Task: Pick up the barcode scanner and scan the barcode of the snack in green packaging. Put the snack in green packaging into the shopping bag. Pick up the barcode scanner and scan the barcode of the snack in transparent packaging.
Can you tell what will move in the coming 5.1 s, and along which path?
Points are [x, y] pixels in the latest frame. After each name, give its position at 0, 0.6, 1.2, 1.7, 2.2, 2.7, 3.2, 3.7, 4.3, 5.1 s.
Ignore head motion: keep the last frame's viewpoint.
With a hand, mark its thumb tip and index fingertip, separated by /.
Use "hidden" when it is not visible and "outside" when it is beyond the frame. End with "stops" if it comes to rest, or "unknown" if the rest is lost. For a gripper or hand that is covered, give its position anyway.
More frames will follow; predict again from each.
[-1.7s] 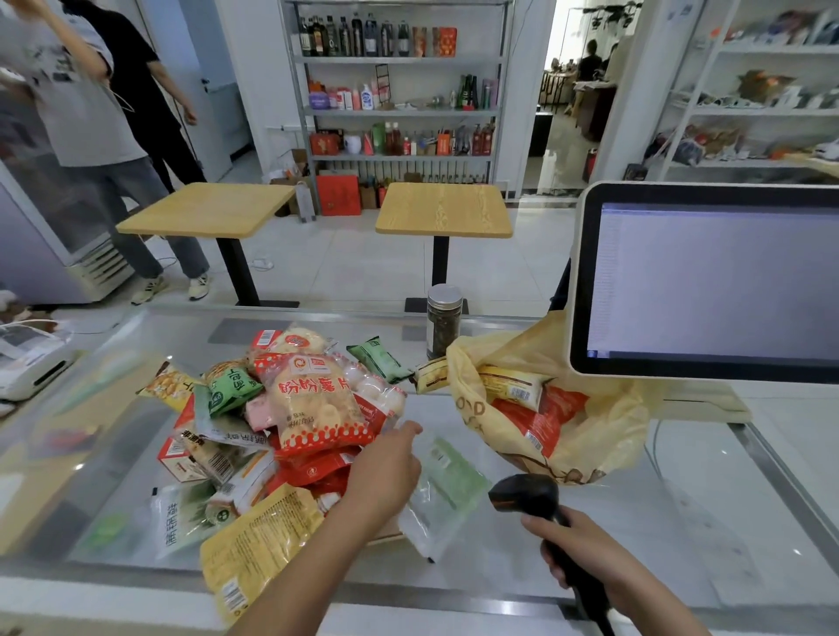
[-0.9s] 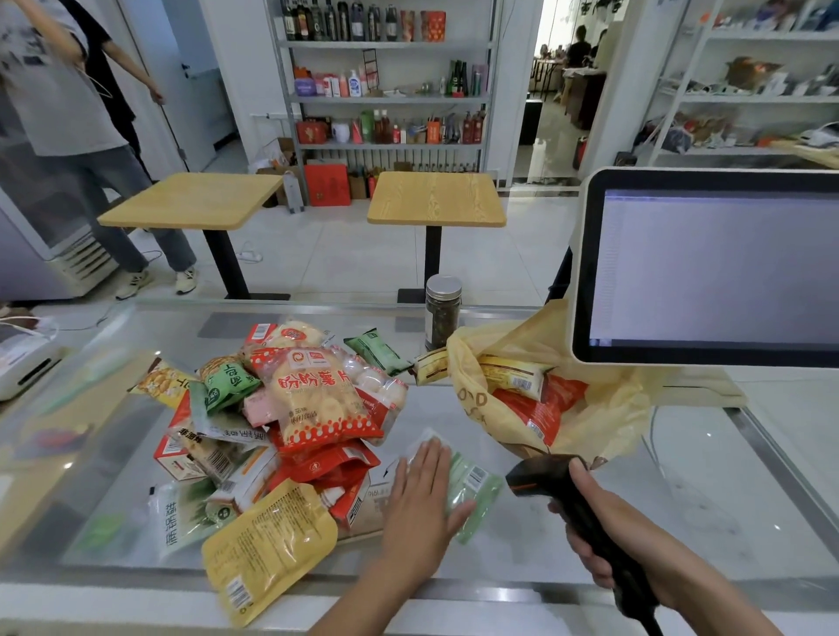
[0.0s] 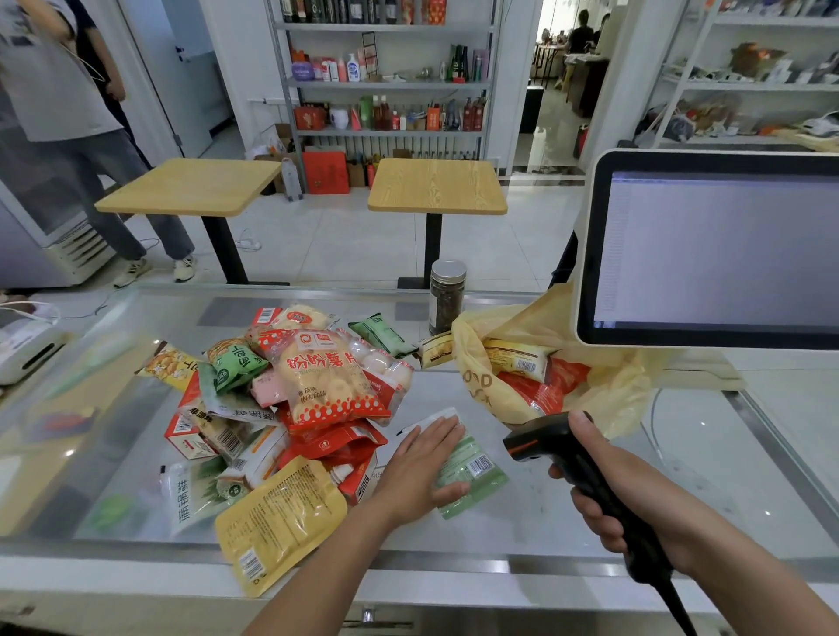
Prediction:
black handheld barcode scanner: [583, 472] [586, 475] [547, 490] [549, 480] [549, 480] [549, 480] [549, 480] [549, 480] [549, 480] [541, 478]
green and white snack pouch: [458, 464] [457, 465] [462, 468] [513, 399] [514, 355] [504, 373] [514, 386] stops
clear chip bag with red dotted trim: [325, 382] [325, 382] [325, 382] [325, 382] [325, 382] [325, 382] [325, 382] [312, 370] [437, 392] [449, 453]
pale yellow plastic shopping bag: [556, 366] [556, 366] [556, 366] [556, 366] [558, 369] [552, 362] [537, 369] stops
left hand: [470, 482]/[464, 420] [471, 482]/[464, 419] [466, 458]/[447, 391] [505, 386]/[510, 364] [475, 362]/[475, 346] [465, 378]/[460, 350] [396, 395]/[403, 358] [321, 378]/[298, 358] [398, 354]/[428, 361] [427, 414]/[436, 421]
right hand: [566, 418]/[544, 485] [566, 422]/[543, 485] [529, 441]/[521, 484] [509, 410]/[511, 381] [532, 380]/[528, 357] [500, 385]/[512, 347] [449, 411]/[440, 386] [309, 427]/[334, 344] [457, 419]/[432, 390] [514, 479]/[554, 449]

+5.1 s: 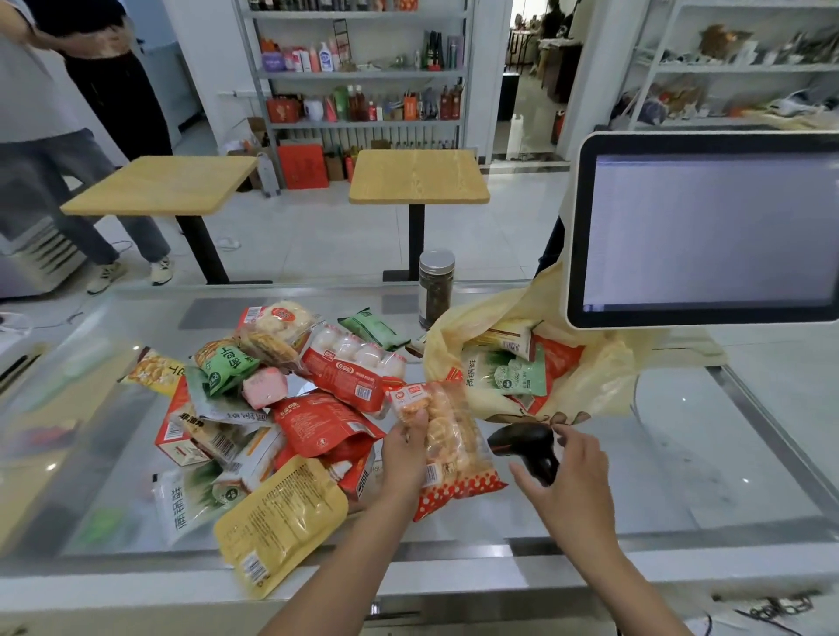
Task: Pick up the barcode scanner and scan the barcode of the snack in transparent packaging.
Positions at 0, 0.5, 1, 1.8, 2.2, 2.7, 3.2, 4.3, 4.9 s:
black handheld barcode scanner: [540, 462] [544, 465] [523, 456] [527, 451] [533, 456] [539, 456] [555, 434] [568, 464] [515, 506]
clear chip bag with red dotted trim: [447, 443] [455, 440] [449, 427] [455, 437] [453, 440] [457, 432] [453, 410] [469, 441] [457, 437]
left hand: [424, 406]/[432, 412] [455, 443]/[444, 434] [456, 430]/[431, 407] [469, 483]/[443, 398] [481, 475]/[438, 391] [429, 405]/[410, 426] [444, 389]/[428, 380] [471, 493]/[457, 427] [463, 533]/[492, 487]
right hand: [514, 465]/[551, 433] [510, 455]/[520, 469] [491, 452]/[496, 455] [499, 442]/[506, 450] [501, 444]/[507, 455] [506, 444]/[514, 457] [515, 402]/[516, 432] [545, 402]/[528, 463] [488, 433]/[492, 504]

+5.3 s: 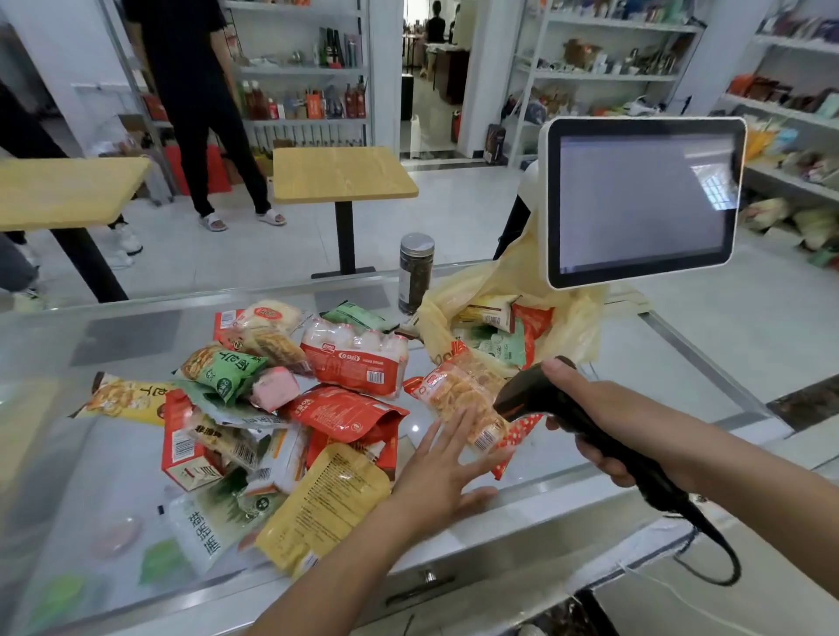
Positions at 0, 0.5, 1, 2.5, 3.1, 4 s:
black handheld barcode scanner: [583, 422] [591, 428] [615, 446] [635, 435] [584, 427] [533, 422]
clear chip bag with red dotted trim: [472, 404] [468, 416] [476, 434] [510, 428] [582, 371] [750, 231]
left hand: [501, 485]/[515, 443] [499, 485]/[514, 445] [498, 486]/[512, 444] [502, 486]/[516, 438] [473, 408]/[456, 412] [463, 320]/[473, 328]
right hand: [538, 365]/[546, 432] [535, 374]/[556, 444] [539, 377]/[568, 460] [582, 375]/[593, 441] [573, 383]/[565, 429] [556, 330]/[544, 330]

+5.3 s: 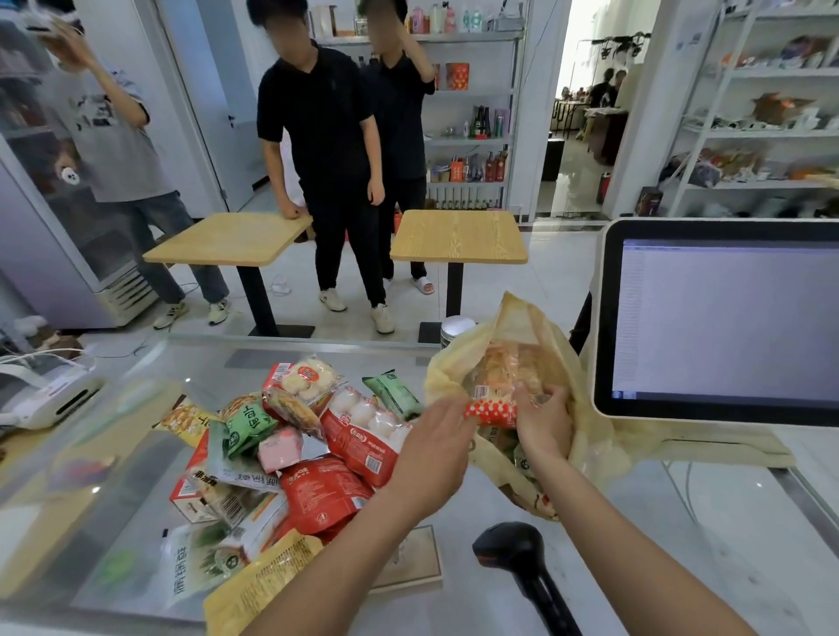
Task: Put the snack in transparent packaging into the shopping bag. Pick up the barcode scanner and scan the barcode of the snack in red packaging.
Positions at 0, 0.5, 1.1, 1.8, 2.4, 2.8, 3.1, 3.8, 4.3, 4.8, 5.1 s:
clear chip bag with red dotted trim: [505, 384] [506, 380] [504, 445] stops
red-wrapped pack of small white bottles: [364, 435] [364, 435] [364, 435] [364, 435] [364, 435] [364, 435] [364, 435] [367, 430] [378, 428] [455, 480] [435, 535]
pale yellow plastic shopping bag: [522, 407] [523, 406] [537, 435] [539, 440] [540, 437] [542, 437] [536, 445] [504, 475] stops
left hand: [457, 451]/[474, 417] [452, 450]/[467, 448] [438, 421]/[452, 421] [465, 489]/[464, 469] [450, 404]/[485, 355] [460, 417]/[477, 366] [470, 515]/[465, 444] [379, 473]/[377, 453] [365, 477]/[362, 459] [378, 440]/[397, 436] [395, 522]/[396, 496]
right hand: [522, 383]/[544, 390] [509, 380]/[524, 390] [557, 517]/[564, 487] [590, 508]/[604, 507] [580, 413]/[585, 418] [572, 436]/[578, 402] [534, 508]/[557, 443] [396, 445]/[409, 447] [389, 432]/[415, 425] [511, 477]/[510, 457] [505, 498]/[512, 488]

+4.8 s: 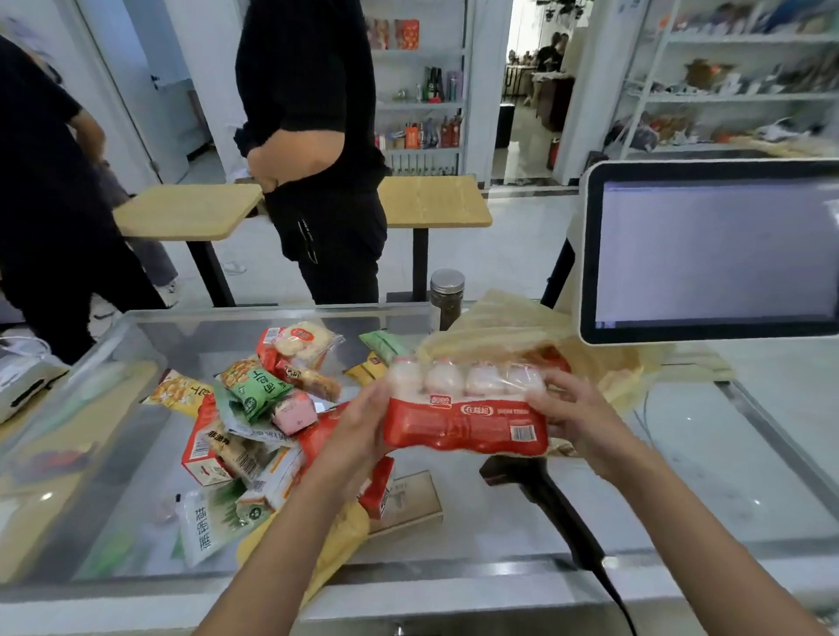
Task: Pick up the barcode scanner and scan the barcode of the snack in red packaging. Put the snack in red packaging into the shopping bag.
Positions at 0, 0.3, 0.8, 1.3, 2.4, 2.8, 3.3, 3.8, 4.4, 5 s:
black handheld barcode scanner: [544, 498] [544, 498] [588, 487] [640, 464] [630, 452] [648, 458] [634, 465] [581, 502] [567, 493] [567, 493]
red-wrapped pack of small white bottles: [465, 409] [451, 461] [450, 496] [491, 484] [487, 476] [485, 473] [488, 472] [503, 459] [524, 410] [518, 365]
left hand: [398, 376]/[409, 376] [419, 449]/[412, 430] [429, 490]/[408, 464] [501, 500]/[465, 468] [502, 523]/[462, 466] [502, 515]/[463, 473] [497, 508]/[461, 436] [510, 494]/[464, 403] [508, 384]/[500, 367] [446, 323]/[448, 300]
right hand: [519, 397]/[514, 383] [511, 421]/[515, 413] [552, 428]/[544, 485] [607, 400]/[590, 477] [584, 379]/[588, 466] [599, 382]/[606, 470] [593, 393]/[594, 474] [560, 435]/[554, 498] [555, 376]/[545, 382] [551, 339]/[547, 349]

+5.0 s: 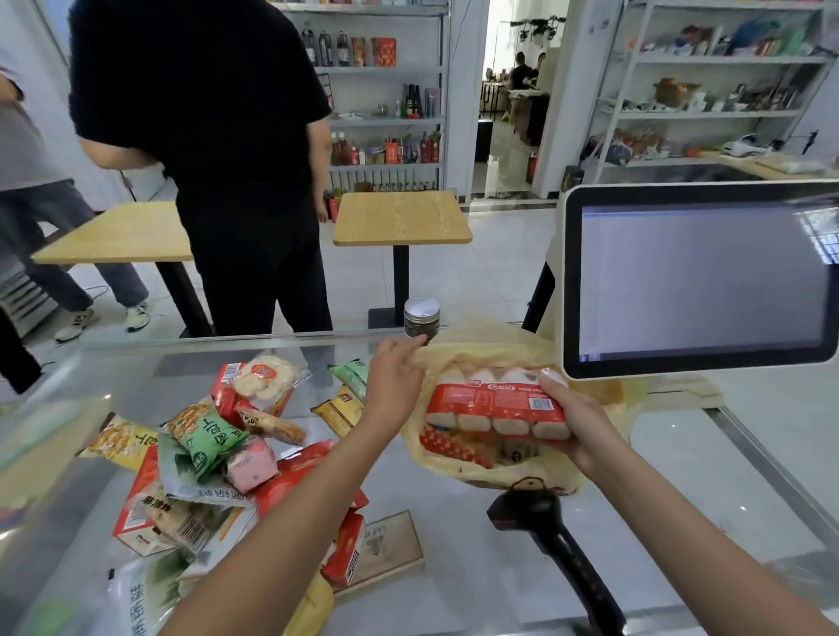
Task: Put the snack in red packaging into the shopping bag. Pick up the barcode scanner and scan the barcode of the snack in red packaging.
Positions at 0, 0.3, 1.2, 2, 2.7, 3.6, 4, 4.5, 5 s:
black handheld barcode scanner: [554, 540] [554, 540] [554, 540] [534, 531] [539, 520] [613, 518] [611, 525] [616, 526] [607, 525]
red-wrapped pack of small white bottles: [498, 404] [482, 383] [480, 402] stops
red snack pouch: [296, 480] [296, 480] [296, 480] [368, 469] [440, 578] [422, 504] [419, 505] [418, 509] [420, 514]
left hand: [420, 359]/[422, 334] [409, 346]/[420, 351] [386, 452]/[381, 426] [358, 506]/[364, 480] outside/[471, 611] [452, 554]/[434, 501] [453, 557]/[435, 498] [449, 557]/[421, 488] [426, 542]/[401, 481]
right hand: [533, 376]/[529, 385] [510, 356]/[506, 367] [536, 438]/[543, 444] [517, 488]/[516, 538] [523, 478]/[521, 533] [559, 457]/[561, 545] [550, 459]/[561, 548] [555, 466]/[565, 556] [543, 464]/[561, 552]

